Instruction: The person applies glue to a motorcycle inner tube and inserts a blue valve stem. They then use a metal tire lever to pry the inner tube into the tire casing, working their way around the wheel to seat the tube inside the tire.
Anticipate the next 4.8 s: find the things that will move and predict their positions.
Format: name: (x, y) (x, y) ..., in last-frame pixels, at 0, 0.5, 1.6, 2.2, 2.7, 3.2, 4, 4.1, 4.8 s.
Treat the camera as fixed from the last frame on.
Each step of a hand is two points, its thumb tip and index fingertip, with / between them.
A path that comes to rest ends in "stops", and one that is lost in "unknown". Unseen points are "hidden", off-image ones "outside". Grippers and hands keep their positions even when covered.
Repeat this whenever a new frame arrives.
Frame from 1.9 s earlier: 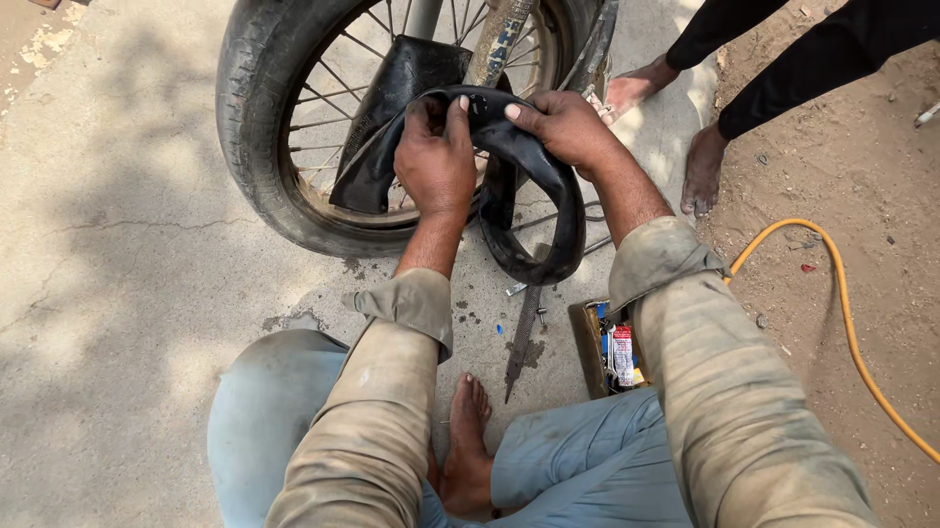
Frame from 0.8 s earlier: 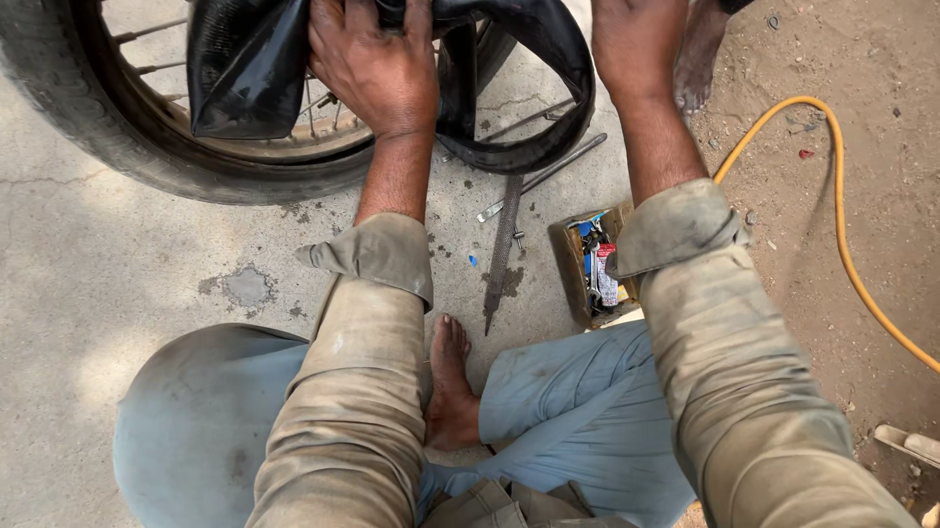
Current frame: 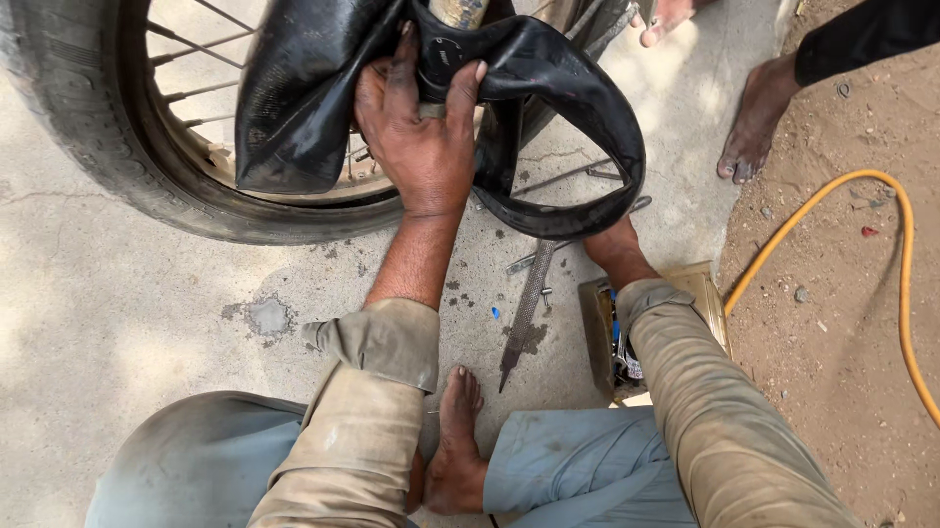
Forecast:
black rubber inner tube: (444, 73) (444, 73) (461, 73) (462, 88) (456, 93) (469, 89) (471, 76) stops
metal tire lever: (580, 235) (755, 267) (439, 403) (411, 347) (393, 375) (408, 382) (502, 341) (500, 340) (529, 347)
left hand: (483, 70)/(416, 27) (483, 74)/(414, 40) (512, 88)/(448, 59) (504, 98)/(445, 73) (501, 122)/(440, 89) (505, 99)/(437, 66) (517, 97)/(454, 64) (516, 99)/(454, 65) (513, 95)/(447, 57)
right hand: (583, 216)/(584, 200) (732, 253)/(744, 249) (436, 247)/(432, 213) (408, 226)/(414, 189) (386, 231)/(388, 187) (400, 222)/(406, 182) (472, 212)/(473, 175) (472, 214)/(474, 177) (488, 227)/(484, 185)

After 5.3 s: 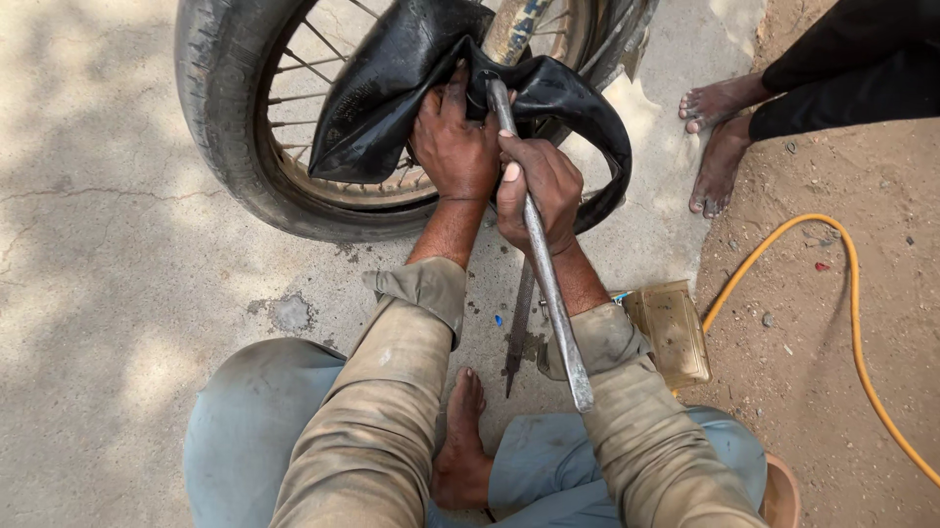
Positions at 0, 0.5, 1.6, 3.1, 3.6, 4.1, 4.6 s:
metal tire lever: (538, 242) (529, 247) (509, 253) (475, 277) (520, 263) (523, 248) (541, 244)
right hand: (507, 168)/(501, 140) (499, 177)/(492, 146) (479, 181)/(476, 150) (457, 182)/(452, 146) (485, 171)/(474, 141) (493, 173)/(484, 142) (518, 170)/(507, 142)

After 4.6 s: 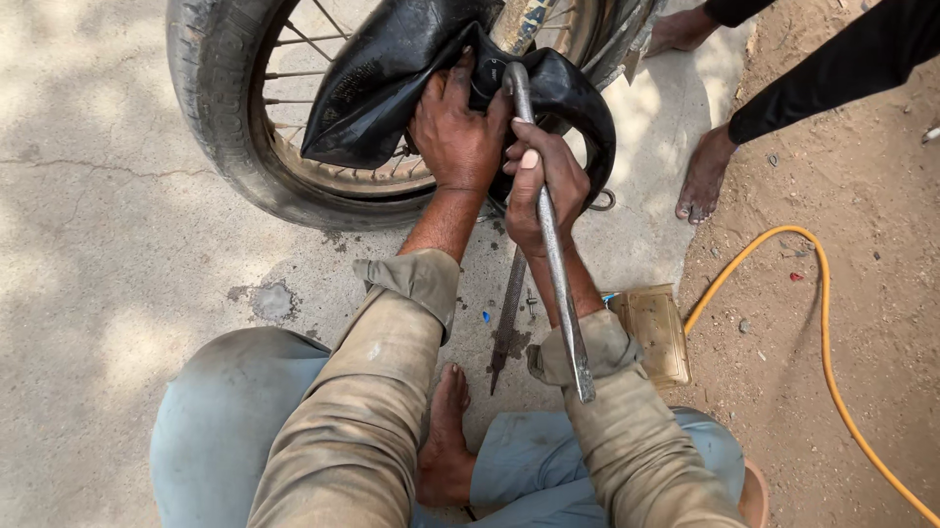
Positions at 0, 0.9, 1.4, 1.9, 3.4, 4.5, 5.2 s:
black rubber inner tube: (482, 67) (466, 45) (468, 57) (465, 55) (475, 76) (616, 96) (746, 34)
metal tire lever: (549, 232) (550, 247) (505, 256) (491, 244) (651, 201) (553, 284) (553, 284)
left hand: (511, 88)/(466, 49) (495, 78)/(450, 32) (511, 86)/(453, 41) (511, 87)/(453, 44) (497, 97)/(458, 59) (558, 63)/(578, 81) unknown
right hand: (531, 155)/(519, 127) (516, 160)/(506, 128) (479, 170)/(476, 139) (464, 155)/(460, 127) (565, 117)/(545, 109) (500, 311)/(528, 256) unknown

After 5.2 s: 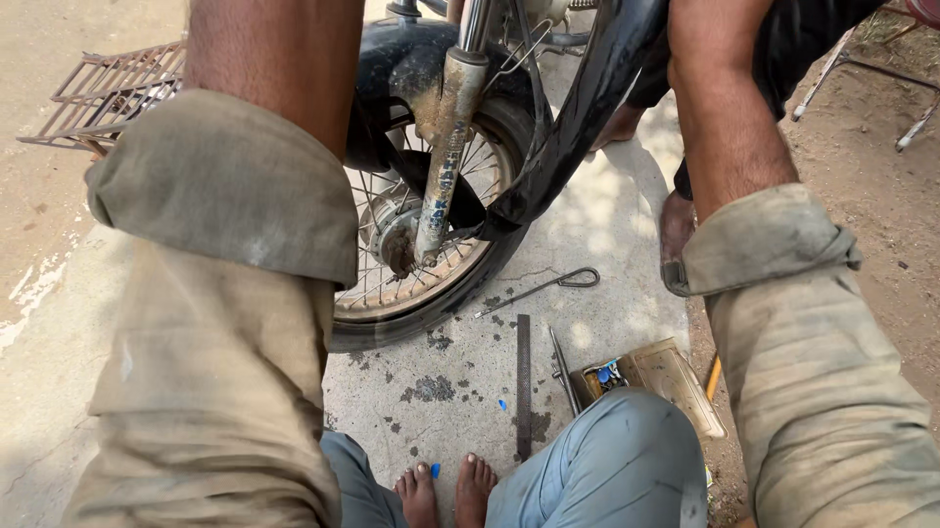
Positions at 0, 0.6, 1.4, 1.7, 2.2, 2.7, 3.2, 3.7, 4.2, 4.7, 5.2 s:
black rubber inner tube: (483, 161) (559, 104) (500, 192) stops
spoked motorcycle wheel with tire: (404, 220) (404, 220) (404, 220) (404, 220) (331, 210) (340, 214) (361, 199) (356, 202) (356, 200) (360, 200) (340, 206)

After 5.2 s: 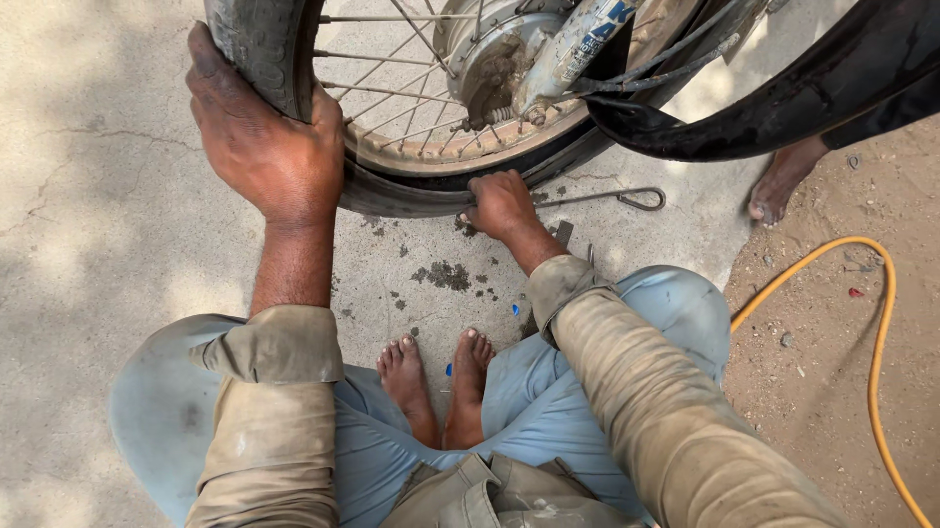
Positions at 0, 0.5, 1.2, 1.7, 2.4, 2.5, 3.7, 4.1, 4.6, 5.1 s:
spoked motorcycle wheel with tire: (463, 59) (458, 51) (510, 38) (498, 46) (520, 45) (512, 44) (510, 48) (507, 53) (515, 56) (512, 68)
left hand: (309, 101)/(196, 42) (368, 146)/(289, 138) (363, 62)/outside (410, 140)/(317, 153) (409, 169)/(317, 158) (409, 168)/(322, 155) (405, 165)/(319, 152) (405, 166)/(312, 156) (358, 114)/(246, 34) (360, 97)/(257, 23)
right hand: (466, 216)/(476, 195) (451, 220)/(482, 201) (380, 206)/(423, 199) (415, 191)/(419, 188) (469, 229)/(466, 189) (473, 227)/(478, 189) (482, 223)/(486, 191) (541, 207)/(553, 192) (463, 227)/(484, 212) (465, 233)/(479, 190)

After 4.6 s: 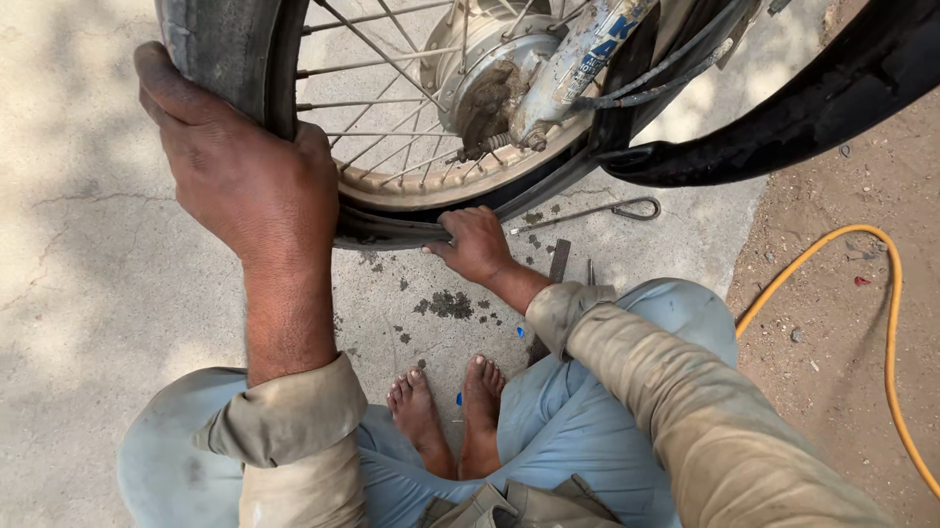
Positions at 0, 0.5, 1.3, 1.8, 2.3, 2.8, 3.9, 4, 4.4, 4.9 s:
spoked motorcycle wheel with tire: (448, 81) (449, 89) (467, 83) (433, 54) (407, 89) (400, 103) (405, 115) (404, 115) (419, 113) (420, 111)
left hand: (288, 153)/(146, 90) (295, 135)/(166, 77) (355, 167)/(237, 131) (331, 126)/(195, 119) (393, 193)/(329, 222) (401, 214)/(372, 216) (399, 221)/(361, 227) stops
right hand: (429, 249)/(449, 233) (433, 254)/(443, 210) (452, 309)/(454, 278) (440, 234)/(445, 190) (447, 246)/(446, 210) (455, 225)/(448, 209) (443, 198)/(463, 213) (421, 209)/(429, 218) (476, 226)/(480, 204) (481, 225)/(479, 202)

